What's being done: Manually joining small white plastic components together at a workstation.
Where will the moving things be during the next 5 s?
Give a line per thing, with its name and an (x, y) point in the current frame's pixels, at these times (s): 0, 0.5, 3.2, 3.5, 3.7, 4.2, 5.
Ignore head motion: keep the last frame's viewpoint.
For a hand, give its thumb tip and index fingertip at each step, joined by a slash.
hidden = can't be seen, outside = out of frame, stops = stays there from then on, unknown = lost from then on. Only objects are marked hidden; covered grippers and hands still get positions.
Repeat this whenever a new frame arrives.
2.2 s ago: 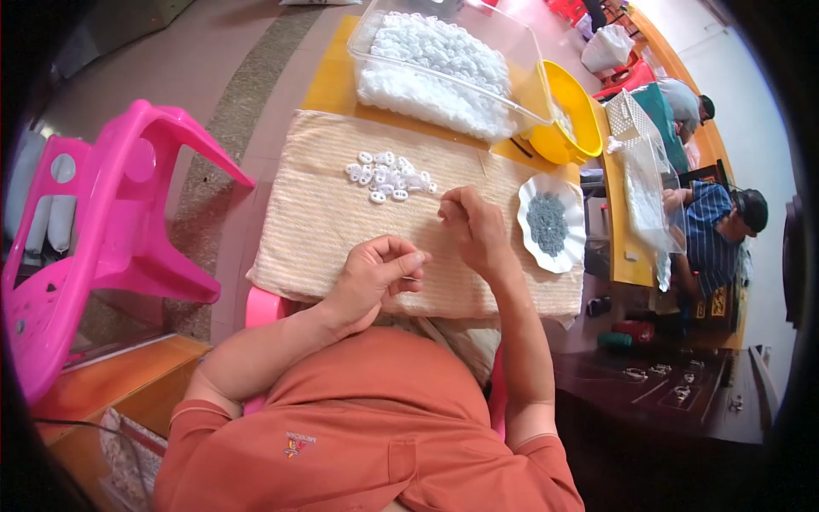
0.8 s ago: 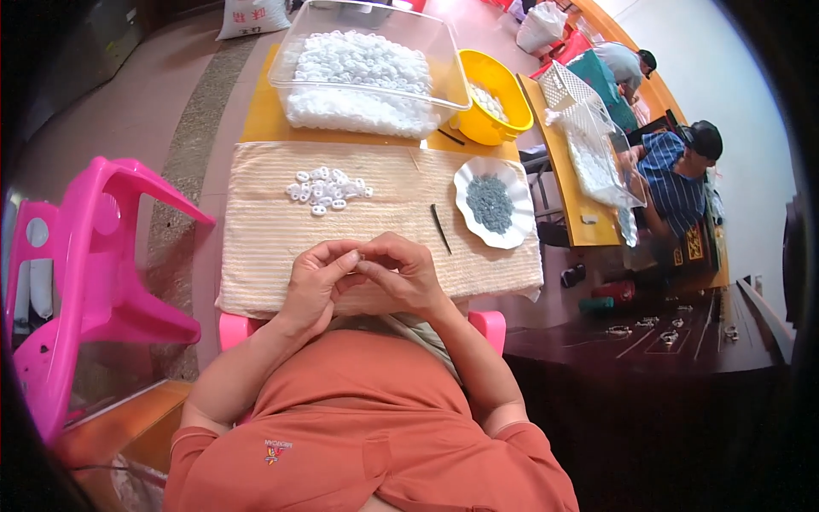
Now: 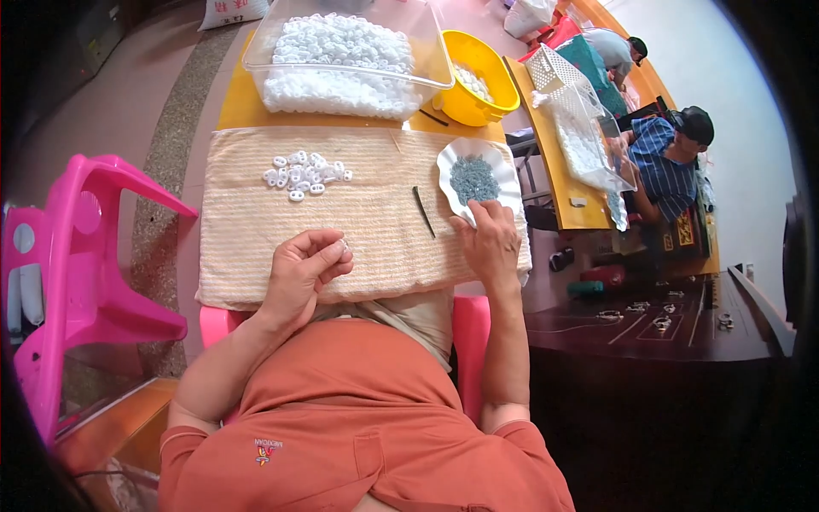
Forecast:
small white plastic plunger insert: (344, 246) (345, 247) (347, 248) (347, 248) (347, 248) (348, 248) (358, 255)
right hand: (462, 219)/(473, 205) (459, 218)/(468, 206) (459, 216)/(461, 211) (460, 217)/(461, 211) (458, 216)/(459, 212) (474, 211)/(475, 208) (379, 248)/(377, 246)

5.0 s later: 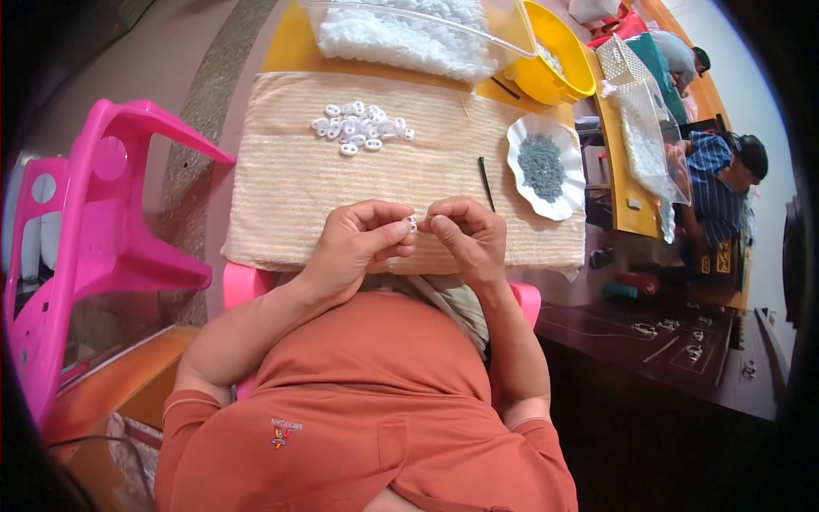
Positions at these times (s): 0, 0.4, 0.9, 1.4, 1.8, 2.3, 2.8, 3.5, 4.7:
small white plastic plunger insert: (412, 224) (414, 226) (414, 228) (413, 230) (411, 223) (407, 214) (392, 204) (387, 197) (394, 203)
white oval two-hole plastic housing: (374, 145) (374, 145) (374, 145) (374, 145) (374, 145) (374, 145) (374, 145) (389, 164) (405, 209)
tiny metal spring: (421, 223) hidden hidden hidden hidden (412, 211) (400, 199) (394, 192) hidden
left hand: (402, 224)/(408, 215) (405, 227)/(411, 218) (405, 229)/(413, 220) (406, 229)/(412, 222) (405, 231)/(409, 221) (399, 217)/(405, 208) (385, 205)/(389, 196) (379, 201)/(383, 190) (385, 205)/(389, 195)
right hand: (436, 220)/(434, 216) (425, 226)/(423, 223) (426, 227)/(421, 225) (422, 228)/(418, 229) (417, 227)/(412, 227) (420, 210)/(412, 209) (390, 150)/(387, 140) (393, 170)/(394, 157) (410, 220)/(401, 197)

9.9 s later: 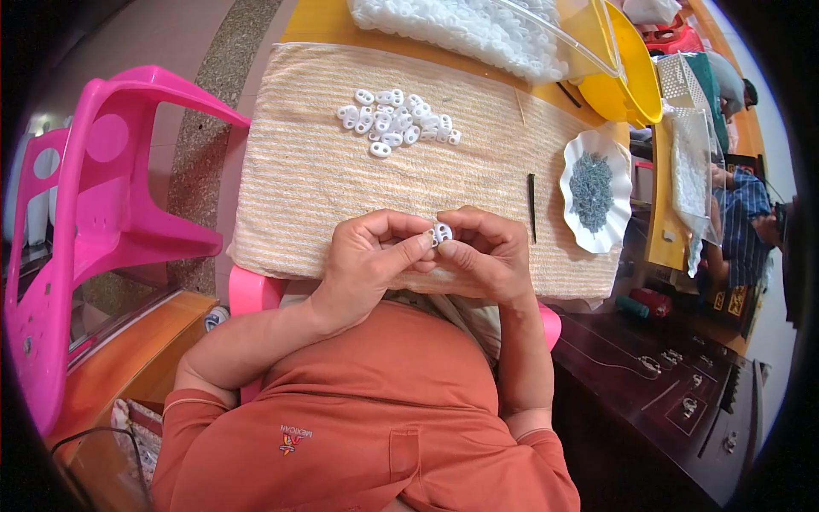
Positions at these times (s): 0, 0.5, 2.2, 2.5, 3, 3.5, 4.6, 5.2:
white oval two-hole plastic housing: (443, 233) (441, 235) (445, 252) (448, 261) (450, 255) (565, 181) hidden hidden
left hand: (424, 238)/(430, 228) (423, 240)/(430, 229) (437, 257)/(427, 243) (438, 263)/(425, 251) (438, 259)/(432, 250) (437, 249)/(435, 248) (440, 257)/(437, 255) (430, 248)/(425, 248)
right hand: (446, 249)/(441, 217) (446, 250)/(439, 219) (452, 269)/(446, 234) (450, 279)/(445, 244) (448, 273)/(443, 252) (560, 184)/(560, 171) (558, 19)/(559, 14) (472, 77)/(465, 53)

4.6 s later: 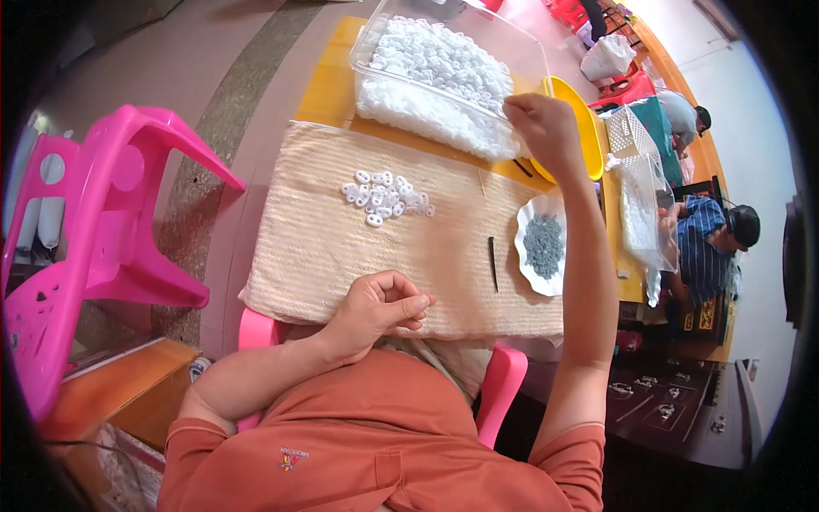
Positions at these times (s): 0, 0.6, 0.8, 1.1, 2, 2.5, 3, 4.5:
small white plastic plunger insert: (430, 210) (430, 210) (430, 210) (425, 227) (408, 285) (409, 296) stops
left hand: (422, 301)/(419, 300) (415, 293)/(411, 294) (412, 289)/(409, 290) (412, 288)/(410, 289) (403, 288)/(399, 281) (406, 301)/(407, 287) (410, 307)/(412, 293) (407, 297)/(407, 288)
right hand: (511, 109)/(513, 103) (446, 164)/(442, 146) (441, 222)/(442, 206) (443, 223)/(440, 213) (470, 282)/(473, 269) (522, 281)/(533, 267) (520, 280)/(531, 264) (530, 281)/(533, 275)

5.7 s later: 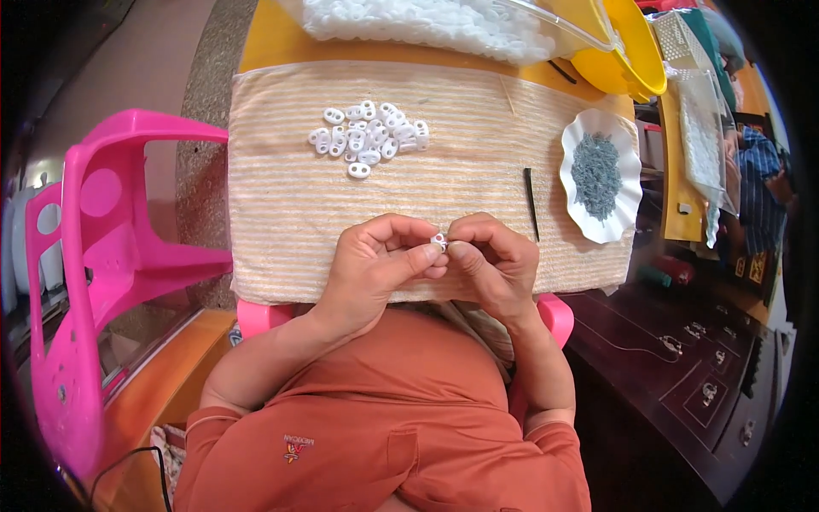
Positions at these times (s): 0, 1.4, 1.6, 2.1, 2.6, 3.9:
small white plastic plunger insert: (439, 242) (431, 248) (421, 251) (405, 248) (400, 241) (399, 237)
white oval two-hole plastic housing: (358, 170) (358, 170) (358, 170) (358, 170) hidden (411, 236)
tiny metal spring: hidden (439, 245) (431, 246) (419, 245) (412, 236) hidden
left hand: (430, 249)/(433, 230) (425, 256)/(430, 240) (417, 259)/(418, 241) (397, 259)/(398, 239) (391, 254)/(393, 234) (391, 245)/(391, 228)
right hand: (455, 248)/(454, 240) (446, 250)/(441, 245) (452, 238)/(444, 231) (389, 178)/(377, 161) (394, 197)/(379, 171) (421, 247)/(409, 217)

